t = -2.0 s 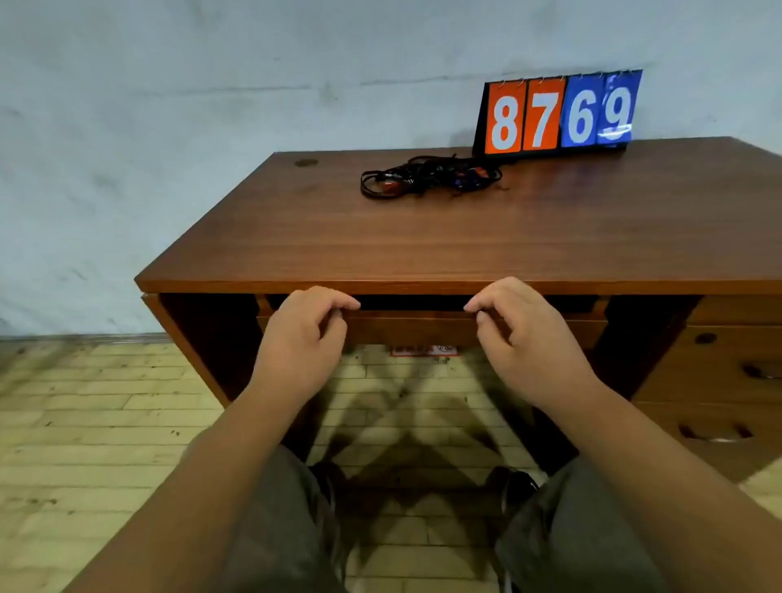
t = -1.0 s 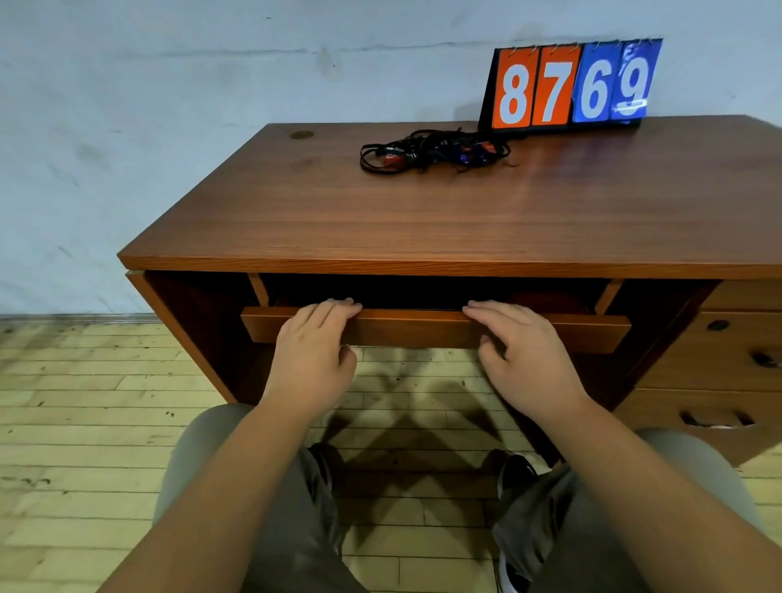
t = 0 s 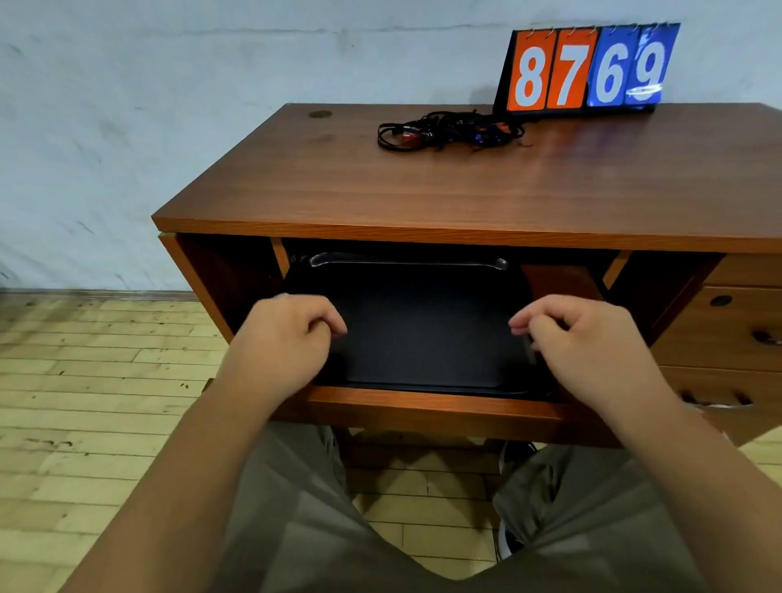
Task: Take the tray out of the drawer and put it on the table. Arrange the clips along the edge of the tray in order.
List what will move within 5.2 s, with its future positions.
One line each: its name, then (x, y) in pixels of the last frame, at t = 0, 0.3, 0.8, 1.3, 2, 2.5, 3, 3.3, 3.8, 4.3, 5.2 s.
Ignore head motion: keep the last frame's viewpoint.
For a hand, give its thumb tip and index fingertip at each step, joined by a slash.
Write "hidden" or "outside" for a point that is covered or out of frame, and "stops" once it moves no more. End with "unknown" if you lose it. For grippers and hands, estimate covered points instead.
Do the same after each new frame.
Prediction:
wooden sliding drawer: (446, 412) (446, 412) (446, 412) (446, 412) (446, 412) (446, 412) (446, 412) (446, 412) (446, 412) (446, 412) (440, 343)
black plastic tray: (415, 325) (415, 325) (409, 324) (412, 322) (424, 304) (450, 233) (450, 196) (448, 186) stops
left hand: (316, 320)/(347, 326) (298, 293)/(286, 266) (276, 281)/(280, 279) (250, 266)/(270, 273) (211, 240)/(249, 237) (267, 163)/(310, 196) (294, 126)/(339, 166) (298, 121)/(341, 159) (306, 130)/(336, 159) (299, 186)/(310, 183) (380, 393)/(379, 328)
right hand: (540, 313)/(514, 322) (536, 277)/(532, 279) (550, 262)/(537, 286) (575, 264)/(550, 284) (636, 235)/(602, 253) (613, 164)/(590, 195) (582, 139)/(571, 167) (568, 130)/(552, 162) (569, 128)/(565, 164) (575, 180)/(565, 176) (482, 393)/(473, 330)

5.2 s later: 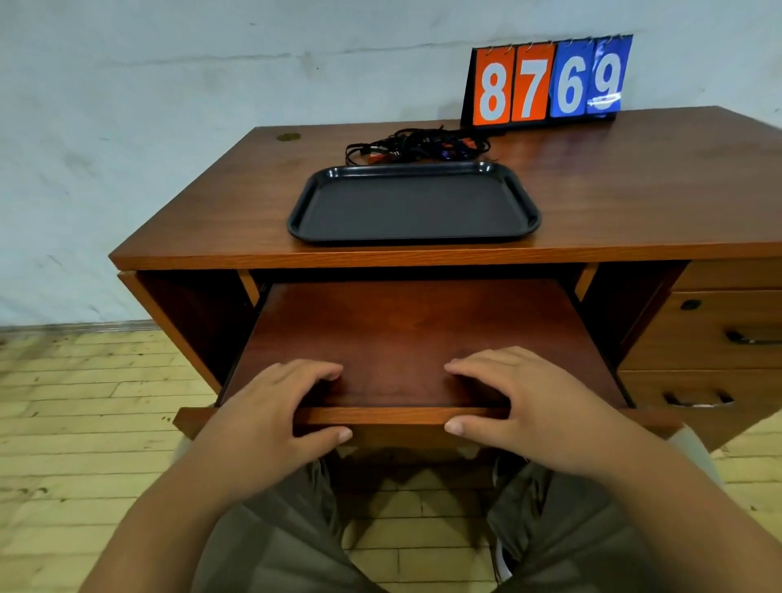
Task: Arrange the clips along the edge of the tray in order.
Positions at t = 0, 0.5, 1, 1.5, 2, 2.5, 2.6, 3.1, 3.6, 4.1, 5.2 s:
wooden sliding drawer: (415, 367) (416, 337) (414, 330) (416, 319) (418, 320) (418, 320) (418, 320) hidden hidden hidden hidden
black whistle-shaped clip: hidden hidden hidden hidden hidden (378, 132) (378, 132) (372, 148) (373, 148) (372, 124) (352, 89)
red whistle-shaped clip: (376, 156) (376, 156) (376, 156) (376, 156) (376, 156) (376, 156) (376, 156) (376, 156) (376, 156) (383, 131) (386, 77)
left hand: (350, 429)/(347, 360) (361, 358)/(354, 317) (359, 358)/(360, 295) (314, 340)/(345, 302) (330, 184)/(359, 179) (357, 127)/(369, 124) (363, 125)/(374, 121) (354, 146)/(374, 151) (360, 150)/(378, 154) (359, 121)/(372, 122) (343, 99)/(349, 88)
right hand: (453, 425)/(443, 355) (449, 347)/(438, 332) (454, 347)/(432, 307) (454, 326)/(431, 282) (448, 158)/(427, 156) (442, 113)/(429, 119) (436, 105)/(423, 115) (388, 138)/(379, 141) (389, 156)/(377, 149) (393, 132)/(383, 125) (402, 84)/(395, 92)

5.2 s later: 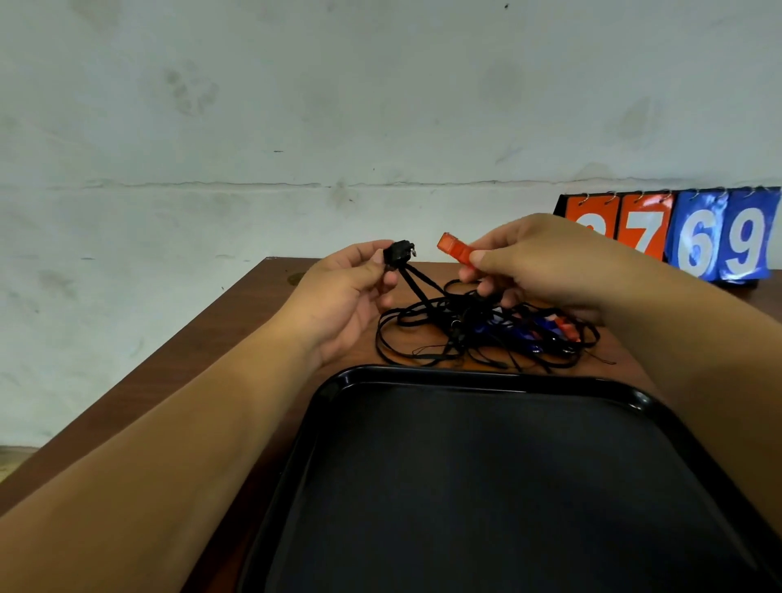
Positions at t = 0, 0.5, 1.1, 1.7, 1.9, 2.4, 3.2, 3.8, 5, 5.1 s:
black whistle-shaped clip: (398, 254) (405, 261) (386, 291) (362, 387) (357, 393) (363, 406) stops
red whistle-shaped clip: (457, 249) (455, 257) (452, 276) (409, 395) (408, 401) (409, 406) (391, 409) stops
left hand: (383, 265)/(393, 250) (393, 281)/(407, 263) (384, 265)/(389, 274) (390, 355)/(368, 365) (387, 361)/(364, 368) (370, 362)/(369, 367) (363, 401)/(374, 360) (359, 395)/(374, 362) (373, 346)/(381, 340) (392, 339)/(401, 334)
right hand: (479, 256)/(465, 264) (461, 271)/(444, 273) (462, 281)/(454, 278) (422, 398)/(423, 405) (411, 410)/(422, 407) (416, 394)/(381, 375) (410, 396)/(380, 384) (411, 396)/(379, 379) (508, 283)/(487, 302) (535, 277)/(512, 295)

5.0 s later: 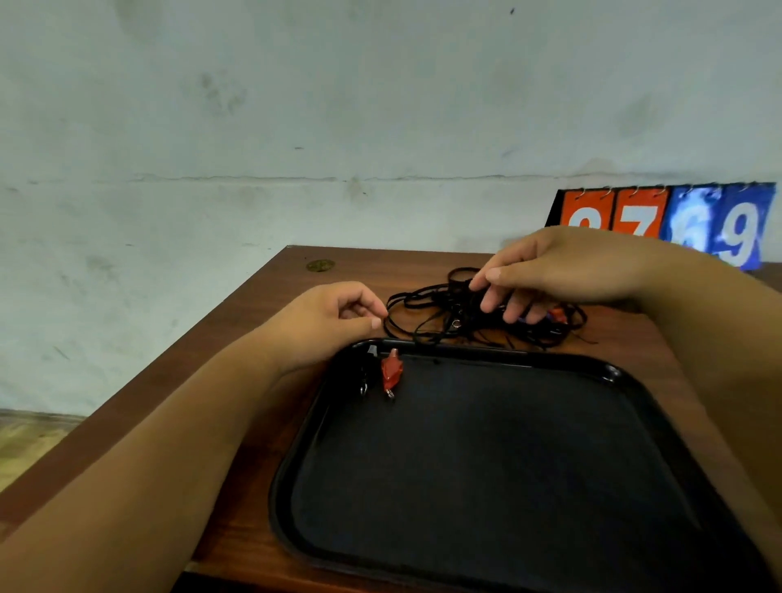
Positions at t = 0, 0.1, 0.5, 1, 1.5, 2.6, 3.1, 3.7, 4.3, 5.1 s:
black whistle-shaped clip: hidden hidden hidden (448, 298) (440, 299) (427, 243) (427, 304) (417, 375) (423, 379) (418, 375)
red whistle-shaped clip: (557, 315) (557, 315) (555, 315) (553, 314) (551, 314) (536, 273) (485, 313) (465, 384) (461, 388) (447, 379)
left hand: (379, 322)/(386, 317) (395, 316)/(403, 312) (458, 287)/(468, 286) (437, 290)/(456, 285) (432, 290)/(446, 291) (419, 250)/(433, 238) (419, 291)/(440, 285) (421, 360)/(426, 342) (430, 364)/(432, 347) (420, 352)/(427, 345)
right hand: (494, 268)/(476, 284) (519, 264)/(499, 279) (548, 292)/(529, 289) (554, 298)/(523, 291) (564, 300)/(543, 292) (534, 279)/(530, 251) (488, 311)/(483, 284) (455, 362)/(462, 365) (471, 371)/(451, 369) (468, 366)/(441, 364)

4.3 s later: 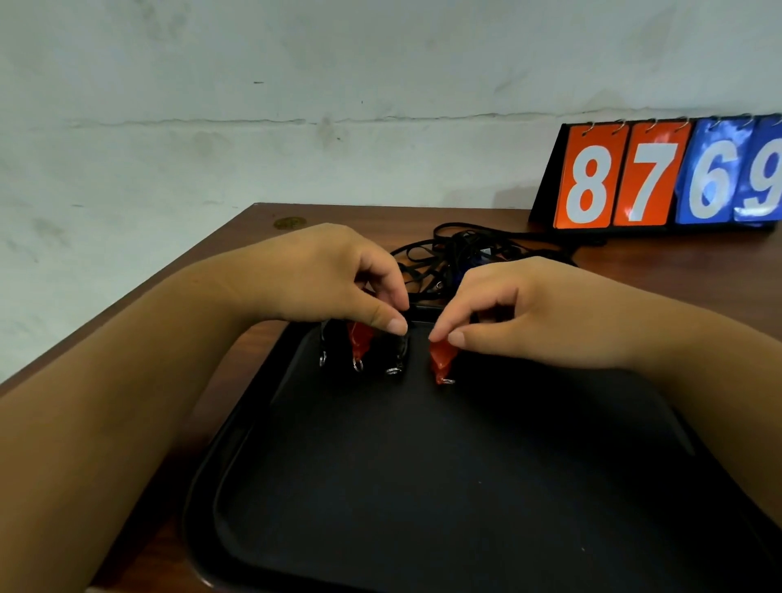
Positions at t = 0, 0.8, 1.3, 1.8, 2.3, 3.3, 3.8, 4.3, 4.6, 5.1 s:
red whistle-shaped clip: (442, 356) (426, 345) (412, 343) stops
blue whistle-shaped clip: (541, 257) (541, 257) (541, 257) (541, 257) (541, 257) (541, 257) (524, 266) (531, 252) (541, 232) (553, 236)
left hand: (404, 327)/(408, 308) (393, 314)/(402, 305) (392, 314)/(401, 306) (392, 310)/(400, 305) (398, 290)/(401, 293) (428, 257)/(445, 258) (450, 276)/(454, 266) (408, 256)/(443, 257) (459, 250)/(482, 256) (459, 260)/(453, 258)
right hand: (453, 335)/(429, 333) (450, 329)/(416, 327) (443, 337)/(403, 323) (445, 336)/(403, 323) (471, 266)/(443, 266) (527, 272)/(506, 271) (507, 275)/(506, 261) (519, 265)/(511, 247) (522, 241)/(522, 230) (528, 242)/(530, 234)

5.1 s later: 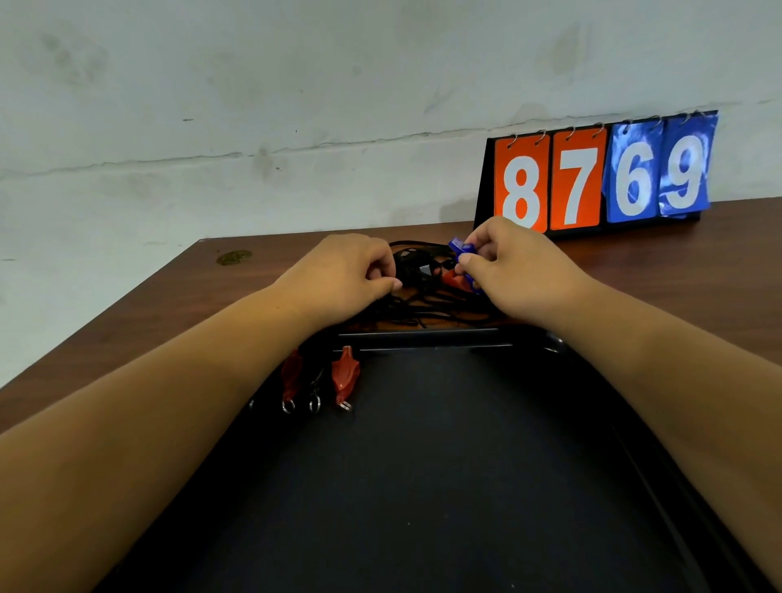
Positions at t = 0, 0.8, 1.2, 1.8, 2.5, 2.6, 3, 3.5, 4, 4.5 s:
blue whistle-shaped clip: (463, 254) (453, 255) (445, 254) (447, 263) (448, 258) (446, 259) (445, 262) (440, 263) (426, 286) (415, 297)
blue whistle-shaped clip: (397, 291) (377, 290) (391, 274) (403, 294) (406, 260) (410, 251) (398, 217) (384, 204) (379, 282) (367, 293)
left hand: (397, 281)/(392, 279) (390, 269)/(397, 263) (382, 271)/(398, 248) (392, 291)/(402, 283) (398, 259)/(402, 254) (400, 250)/(406, 243) (391, 223)/(401, 218) (365, 208)/(384, 200) (357, 276)/(353, 259) (354, 282)/(350, 276)
right hand: (461, 257)/(463, 249) (455, 264)/(449, 245) (444, 264)/(438, 231) (441, 279)/(436, 254) (441, 270)/(437, 239) (442, 273)/(436, 243) (444, 275)/(436, 245) (440, 271)/(430, 240) (427, 284)/(417, 256) (417, 288)/(407, 264)

